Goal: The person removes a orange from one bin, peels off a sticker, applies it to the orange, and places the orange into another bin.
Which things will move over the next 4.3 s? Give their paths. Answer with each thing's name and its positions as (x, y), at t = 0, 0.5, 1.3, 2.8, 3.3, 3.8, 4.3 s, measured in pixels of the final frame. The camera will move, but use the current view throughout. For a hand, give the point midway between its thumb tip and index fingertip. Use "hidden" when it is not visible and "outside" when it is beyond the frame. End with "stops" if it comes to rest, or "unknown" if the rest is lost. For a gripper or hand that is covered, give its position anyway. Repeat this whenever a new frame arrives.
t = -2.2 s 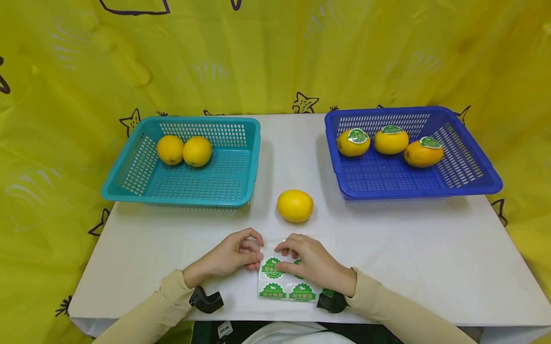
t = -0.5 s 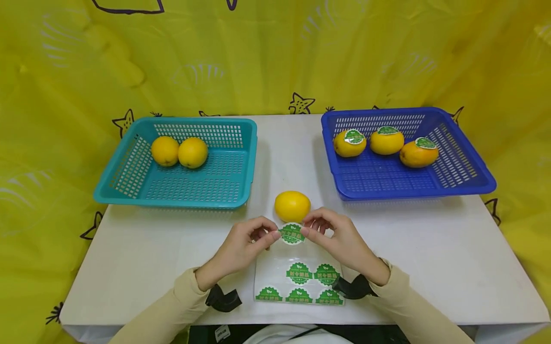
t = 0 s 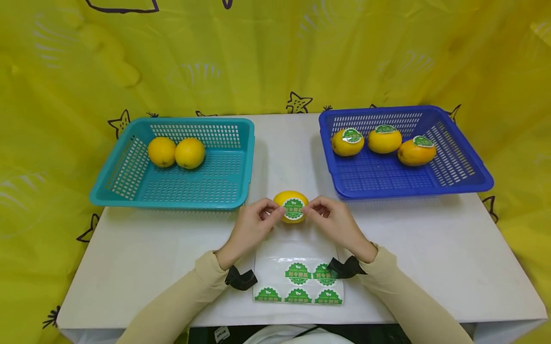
orange: (291, 205) (291, 206) (291, 206) (292, 207) (291, 208) (296, 209) (317, 203)
round green sticker: (294, 209) (292, 208) (293, 208) (293, 209) (294, 209) (298, 210) (318, 203)
left hand: (287, 213) (284, 212) (286, 215) (289, 207) (293, 209) (297, 211) (317, 206)
right hand: (308, 212) (308, 211) (305, 210) (311, 210) (336, 213) (435, 187) (502, 169)

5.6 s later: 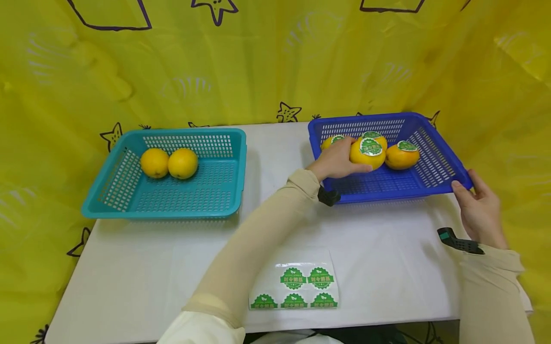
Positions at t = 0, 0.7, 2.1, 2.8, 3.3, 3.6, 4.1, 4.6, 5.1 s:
orange: (368, 153) (357, 169) (351, 175) stops
round green sticker: (371, 147) (360, 164) (357, 172) stops
left hand: (369, 156) (356, 174) (354, 162) (190, 169) (80, 188) (91, 190) (98, 193) stops
right hand: (469, 176) (468, 175) (468, 175) (425, 148) (216, 146) (181, 149) (180, 158) (177, 156) (178, 151)

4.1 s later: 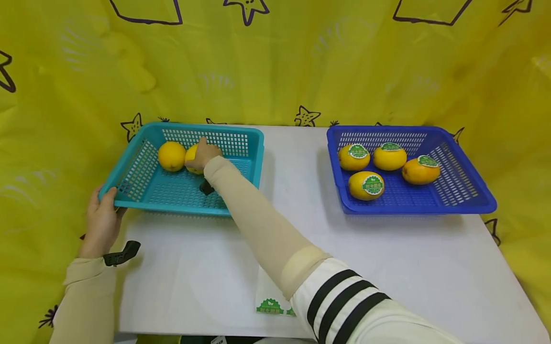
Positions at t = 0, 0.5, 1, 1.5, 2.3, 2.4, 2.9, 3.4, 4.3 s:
orange: (198, 159) (195, 157) (194, 155) (265, 186) (310, 224) (309, 224) (305, 223) (307, 223) (310, 224)
left hand: (116, 183) (118, 185) (115, 185) (118, 186) (119, 186) (120, 186) (120, 186) (101, 183) (222, 225)
right hand: (196, 154) (194, 152) (198, 147) (267, 180) (311, 222) (311, 222) (308, 221) (308, 219) (313, 219)

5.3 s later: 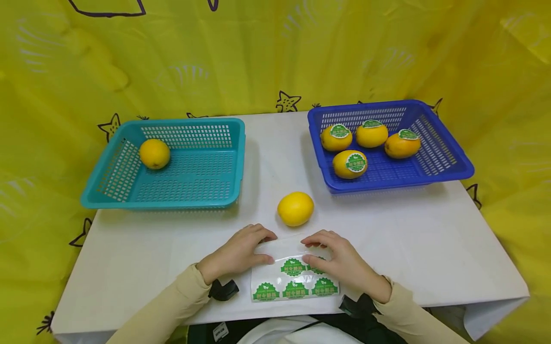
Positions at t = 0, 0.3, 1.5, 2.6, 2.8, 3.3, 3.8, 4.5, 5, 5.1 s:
round green sticker: (293, 267) (292, 264) (291, 266) (295, 248) (295, 241) (297, 212) (298, 203) stops
left hand: (279, 251) (280, 248) (278, 249) (278, 240) (288, 241) (289, 213) (293, 207) stops
right hand: (307, 250) (301, 256) (303, 260) (309, 242) (308, 236) (313, 213) (313, 202) stops

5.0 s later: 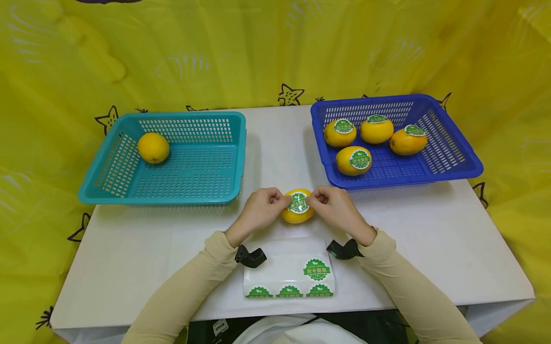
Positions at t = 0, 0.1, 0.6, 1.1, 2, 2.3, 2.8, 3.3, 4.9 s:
orange: (298, 206) (298, 206) (298, 208) (299, 208) (295, 207) (297, 195) (326, 168) (373, 142) hidden
round green sticker: (298, 203) (299, 204) (299, 206) (301, 207) (294, 205) (296, 192) (325, 164) (377, 135) hidden
left hand: (291, 204) (291, 205) (287, 206) (294, 200) (288, 198) (290, 186) (316, 160) (368, 135) unknown
right hand: (314, 202) (314, 203) (315, 208) (320, 212) (372, 200) (437, 173) (483, 164) stops

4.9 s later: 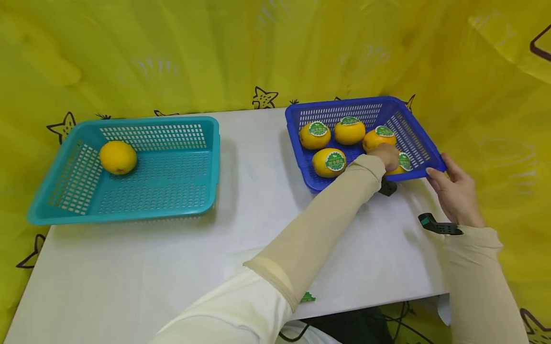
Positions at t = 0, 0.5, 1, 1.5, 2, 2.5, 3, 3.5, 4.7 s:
orange: (118, 158) (118, 158) (118, 158) (118, 158) (118, 158) (118, 158) (112, 156) (111, 158) (100, 157)
right hand: (444, 161) (444, 160) (443, 162) (455, 163) (331, 157) (128, 143) (109, 159) (105, 161) (104, 149)

